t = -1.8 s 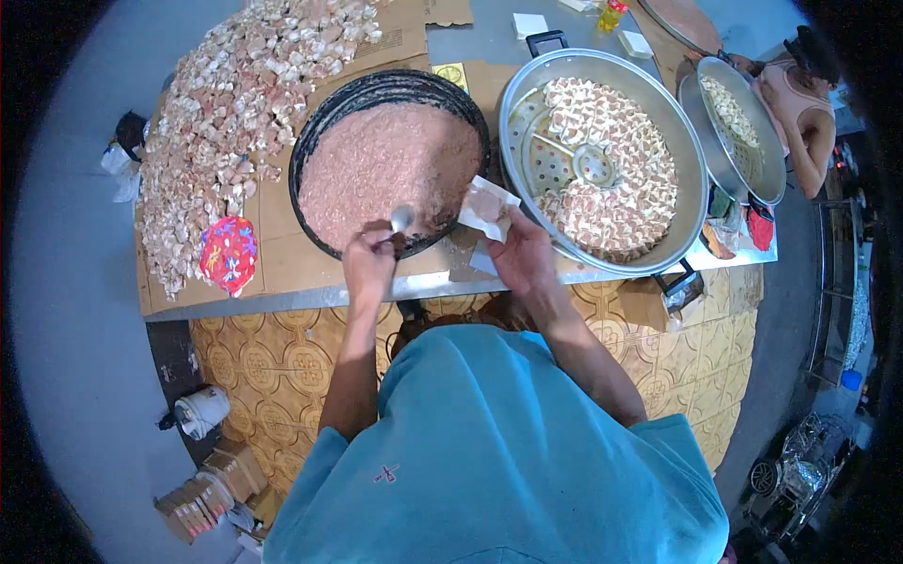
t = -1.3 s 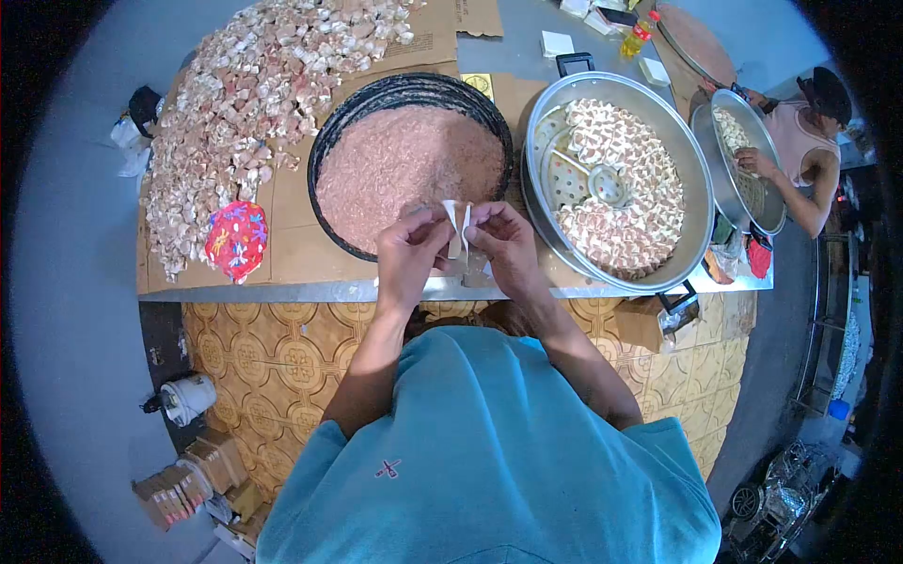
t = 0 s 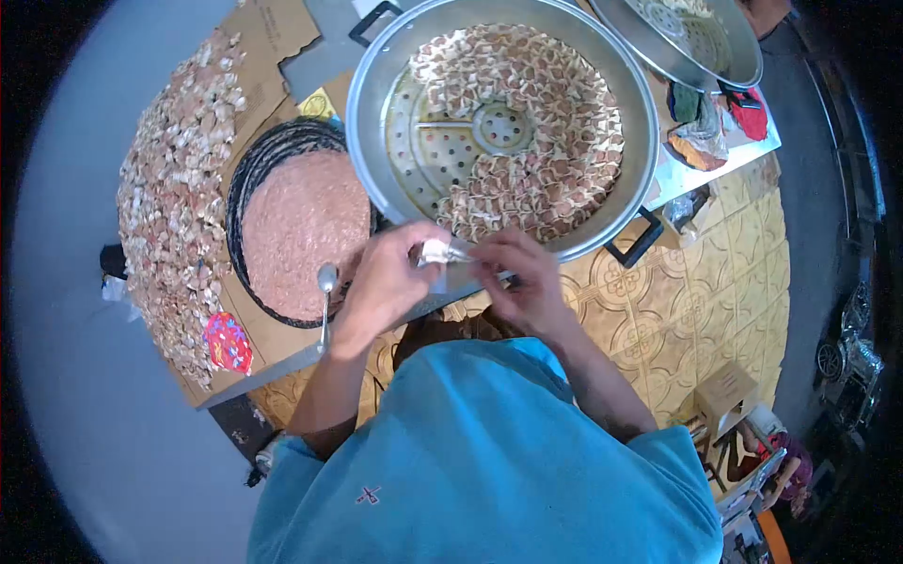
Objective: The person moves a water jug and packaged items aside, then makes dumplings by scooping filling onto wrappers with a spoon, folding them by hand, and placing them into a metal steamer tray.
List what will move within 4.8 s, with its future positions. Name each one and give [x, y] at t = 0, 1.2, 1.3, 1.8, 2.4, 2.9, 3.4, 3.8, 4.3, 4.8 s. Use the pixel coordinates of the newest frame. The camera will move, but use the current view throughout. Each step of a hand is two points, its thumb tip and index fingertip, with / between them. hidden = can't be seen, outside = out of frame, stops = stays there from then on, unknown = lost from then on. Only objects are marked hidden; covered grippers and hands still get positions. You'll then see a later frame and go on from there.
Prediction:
stack of white wrappers: [372, 4] [372, 4] [372, 4] [381, 7] [430, 2] [568, 438] [649, 446] [727, 409] [774, 359] [787, 345]
clear plastic packaging: [373, 7] [373, 7] [373, 7] [382, 8] [419, 15] [570, 446] [654, 449] [724, 412] [772, 362] [786, 347]
left hand: [431, 268]/[440, 241] [425, 171]/[426, 175] [437, 168]/[430, 187] [422, 169]/[417, 177] [405, 218]/[400, 208] [550, 456]/[550, 424] [644, 459]/[648, 435] [736, 424]/[742, 406] [788, 373]/[793, 353] [806, 346]/[810, 334]
right hand: [479, 269]/[475, 255] outside outside [353, 16]/outside outside [569, 442]/[550, 402] [684, 438]/[652, 438] [743, 381]/[726, 384] [785, 334]/[771, 333] [791, 323]/[788, 311]

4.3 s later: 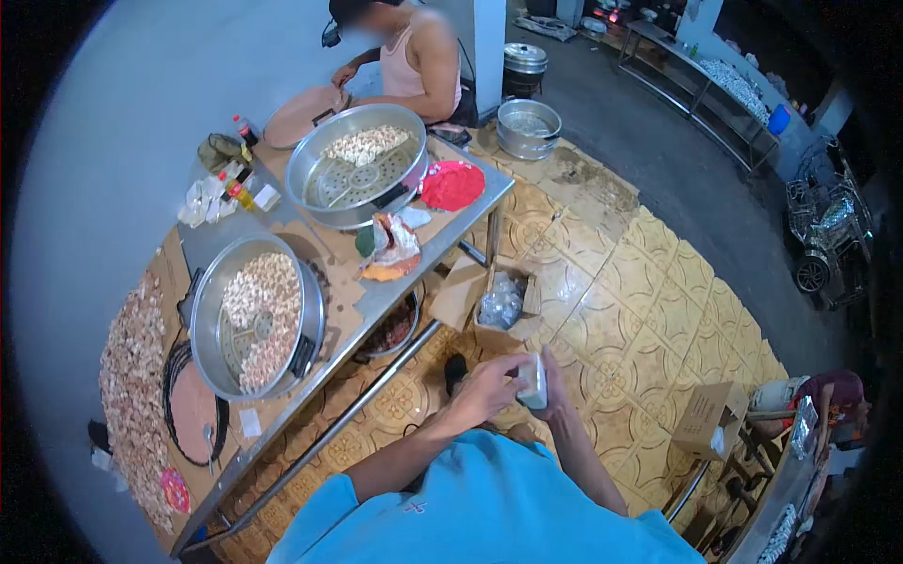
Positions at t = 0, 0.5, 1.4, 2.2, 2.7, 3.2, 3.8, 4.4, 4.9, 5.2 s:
stack of white wrappers: [532, 381] [542, 355] [565, 310] [599, 289] [563, 311] [573, 316] [605, 370] [596, 342] [562, 284] [521, 293]
clear plastic packaging: [532, 385] [542, 359] [563, 313] [531, 239] [491, 288] hidden hidden hidden hidden hidden
left hand: [527, 384]/[528, 359] [538, 337]/[546, 320] [583, 282]/[582, 275] [530, 239]/[526, 241] [490, 289]/[486, 288] [443, 341]/[431, 341] [430, 349]/[422, 354] [472, 266]/[468, 264] [451, 352]/[442, 350] [454, 369]/[446, 369]
right hand: [548, 345]/[517, 359] [553, 328]/[531, 321] [585, 288]/[557, 279] [612, 266]/[590, 270] [571, 285]/[560, 294] [580, 303]/[575, 302] [609, 360]/[608, 360] [608, 335]/[602, 336] [566, 275]/[561, 277] [523, 283]/[518, 287]

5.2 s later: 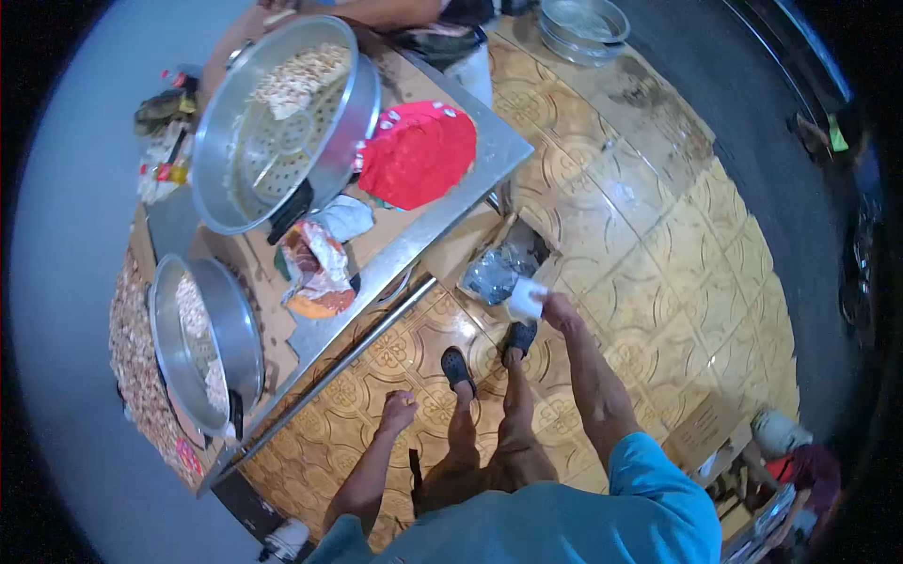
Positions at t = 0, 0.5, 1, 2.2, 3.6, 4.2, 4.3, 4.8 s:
metal spoon: hidden hidden hidden [186, 474] [193, 438] stops
stack of white wrappers: [528, 298] [530, 314] [549, 320] [278, 481] [225, 431] stops
single white square sheet: hidden [520, 309] [495, 284] hidden hidden hidden hidden hidden
dumpling wrapper with filling: hidden hidden hidden hidden [204, 437] [194, 446] [191, 447] [184, 434]
left hand: [416, 403]/[410, 396] [508, 308]/[500, 297] [487, 285]/[483, 280] [240, 500]/[250, 492] [192, 446]/[191, 441] [189, 448]/[191, 444] [183, 452]/[184, 448] [185, 455]/[183, 452]
right hand: [532, 290]/[526, 288] [532, 310]/[526, 304] [554, 307]/[550, 303] [255, 502]/[249, 489] [208, 444]/[209, 440] [192, 441]/[190, 439] [188, 441]/[185, 438] [185, 434]/[181, 429]

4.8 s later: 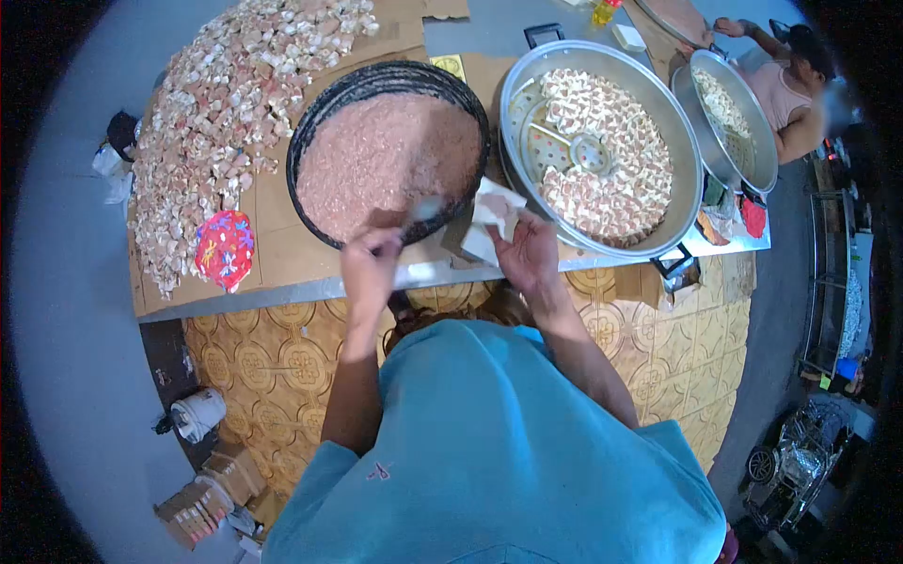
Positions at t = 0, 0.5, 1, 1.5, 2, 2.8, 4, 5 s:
metal spoon: [413, 219] [391, 220] [391, 220] [391, 220] [391, 220] [389, 225] [424, 209] [410, 206]
dumpling wrapper with filling: [498, 207] [442, 227] [485, 227] [498, 200] [585, 158] hidden hidden hidden
dumpling wrapper with filling: hidden hidden hidden hidden hidden [494, 223] [489, 228] [467, 227]
left hand: [396, 240]/[395, 231] [431, 222]/[437, 217] [464, 231]/[474, 212] [492, 212]/[502, 191] [578, 158]/[592, 153] [388, 267]/[376, 241] [400, 231]/[401, 229] [461, 221]/[456, 204]
right hand: [523, 212]/[508, 197] [480, 236]/[458, 219] [497, 223]/[505, 196] [512, 214]/[510, 195] [597, 227]/[606, 216] [490, 249]/[499, 242] [517, 218]/[499, 209] [480, 225]/[477, 207]

